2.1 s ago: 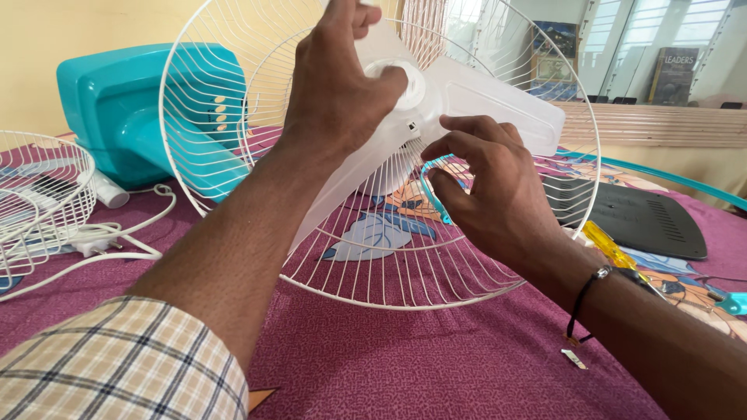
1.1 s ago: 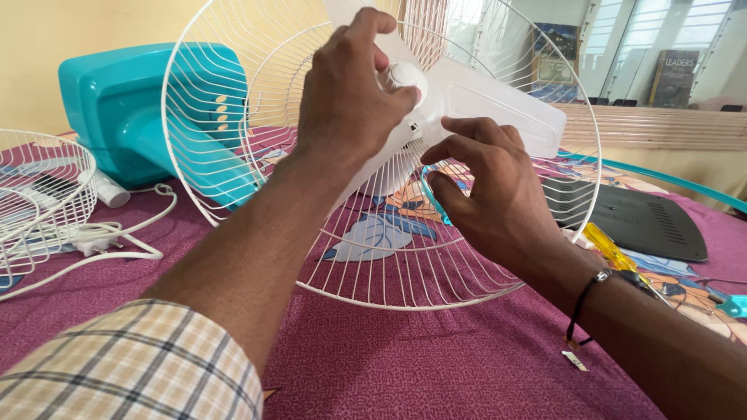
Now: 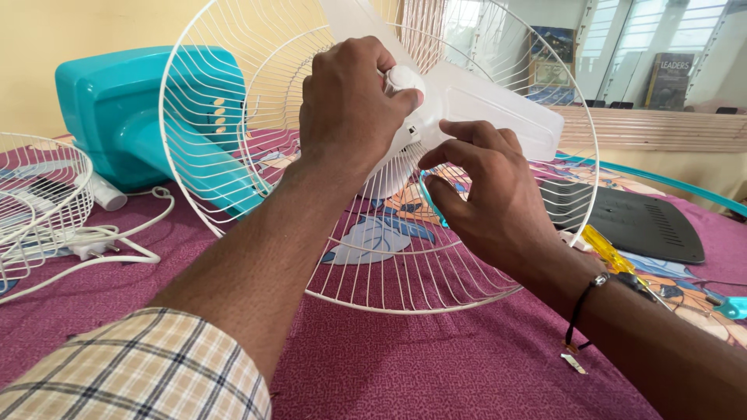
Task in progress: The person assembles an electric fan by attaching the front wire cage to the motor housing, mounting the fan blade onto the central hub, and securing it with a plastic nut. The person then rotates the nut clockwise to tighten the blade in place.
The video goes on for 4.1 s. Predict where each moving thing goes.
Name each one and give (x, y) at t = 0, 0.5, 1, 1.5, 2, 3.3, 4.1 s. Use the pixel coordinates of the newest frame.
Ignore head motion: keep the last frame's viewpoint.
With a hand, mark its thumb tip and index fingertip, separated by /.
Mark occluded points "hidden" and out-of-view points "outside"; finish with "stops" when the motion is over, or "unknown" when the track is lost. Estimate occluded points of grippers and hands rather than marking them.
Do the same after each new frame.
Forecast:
left hand: (416, 96)/(390, 75) (393, 70)/(420, 28) (410, 97)/(407, 65) (418, 85)/(397, 39) (398, 90)/(425, 52) (393, 53)/(422, 2) (405, 86)/(407, 46)

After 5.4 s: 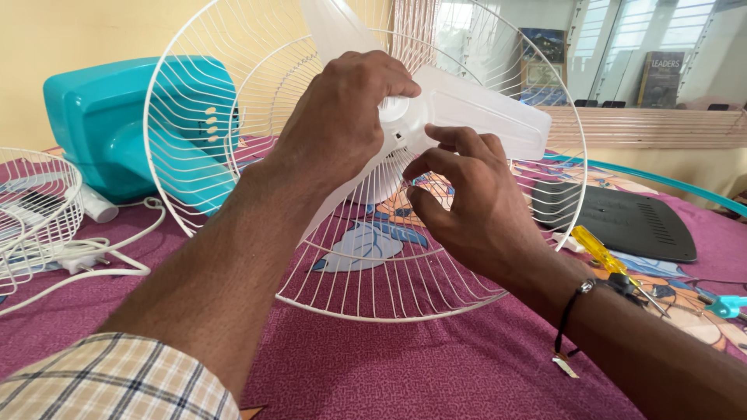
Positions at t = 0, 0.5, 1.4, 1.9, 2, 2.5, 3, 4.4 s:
white plastic blade nut: (394, 104) (392, 94) (387, 95) (381, 94) (380, 94) (378, 94) (380, 93) (385, 93)
translucent three-blade fan propeller: (399, 120) (401, 119) (389, 121) (379, 121) stops
left hand: (375, 99)/(414, 92) (395, 97)/(390, 61) (346, 85)/(321, 82) (349, 90)/(336, 90) (347, 91)/(337, 89) (342, 94)/(336, 87) (339, 101)/(338, 94) (351, 103)/(349, 99)
right hand: (420, 198)/(417, 181) (417, 198)/(417, 183) (432, 163)/(427, 148) (371, 75)/(394, 62) (363, 90)/(393, 84) (383, 105)/(363, 84) (450, 77)/(445, 66) (387, 106)/(381, 79)

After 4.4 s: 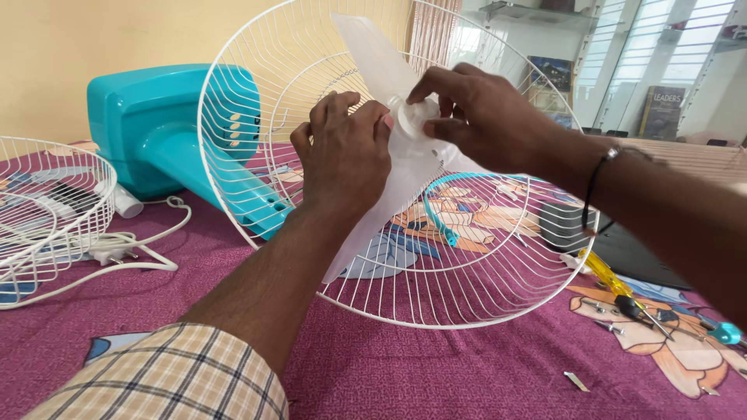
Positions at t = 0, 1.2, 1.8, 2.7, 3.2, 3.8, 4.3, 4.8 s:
right hand: (423, 129)/(417, 104) (407, 107)/(449, 123) (432, 128)/(409, 105) (405, 113)/(451, 120) (428, 127)/(430, 100) (486, 84)/(469, 103) (404, 112)/(449, 118) (417, 125)/(439, 109)

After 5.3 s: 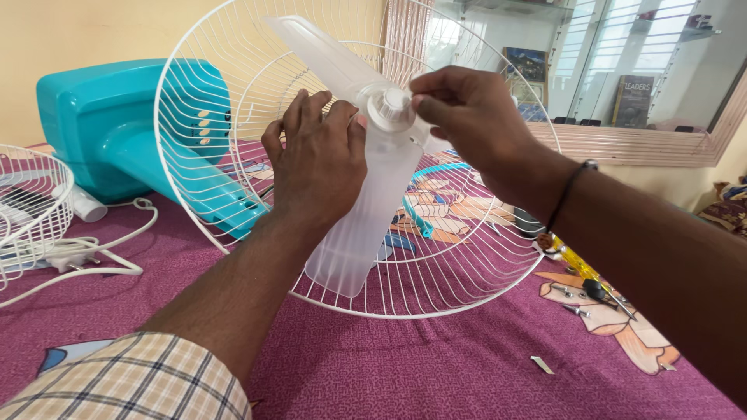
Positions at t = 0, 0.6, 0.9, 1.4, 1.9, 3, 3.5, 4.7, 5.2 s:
left hand: (359, 123)/(351, 113) (361, 123)/(328, 102) stops
right hand: (416, 105)/(413, 94) (376, 84)/(422, 101) (373, 104)/(418, 111) (388, 118)/(407, 96) (413, 92)/(421, 92) (370, 103)/(419, 125) (380, 114)/(408, 105) (381, 96)/(429, 122) (384, 111)/(413, 120)

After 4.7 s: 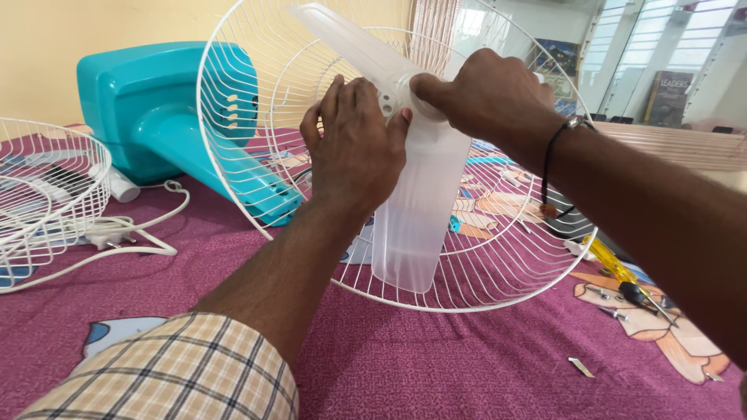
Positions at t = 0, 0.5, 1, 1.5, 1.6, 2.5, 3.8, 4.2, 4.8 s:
left hand: (406, 115)/(368, 88) (405, 118)/(368, 88) (406, 118)/(366, 88) (409, 117)/(352, 77) (410, 118)/(352, 78) (407, 122)/(355, 82) stops
right hand: (422, 87)/(468, 114) (423, 102)/(450, 113) (428, 107)/(466, 115) (441, 62)/(452, 116) (431, 64)/(452, 126) (420, 96)/(459, 108) (421, 81)/(464, 111) (429, 99)/(444, 97) (421, 99)/(480, 102)

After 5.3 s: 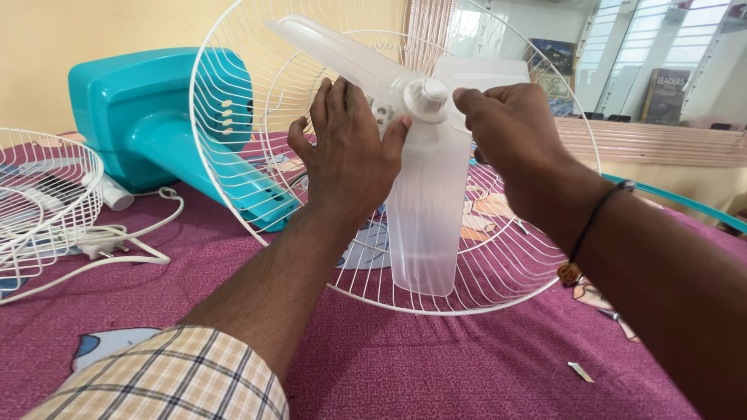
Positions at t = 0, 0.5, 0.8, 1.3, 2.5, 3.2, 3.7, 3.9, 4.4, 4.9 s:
left hand: (404, 124)/(352, 89) (401, 122)/(348, 86) (400, 123)/(350, 89) (401, 121)/(348, 85) (404, 122)/(327, 75) (401, 122)/(327, 73) (404, 125)/(330, 71) stops
right hand: (458, 92)/(456, 125) (405, 86)/(456, 128) (405, 87)/(458, 123) (418, 104)/(464, 105) (411, 77)/(452, 117) (410, 95)/(446, 111) (411, 94)/(443, 110) (419, 100)/(455, 125) (408, 72)/(452, 124) (411, 92)/(456, 121)

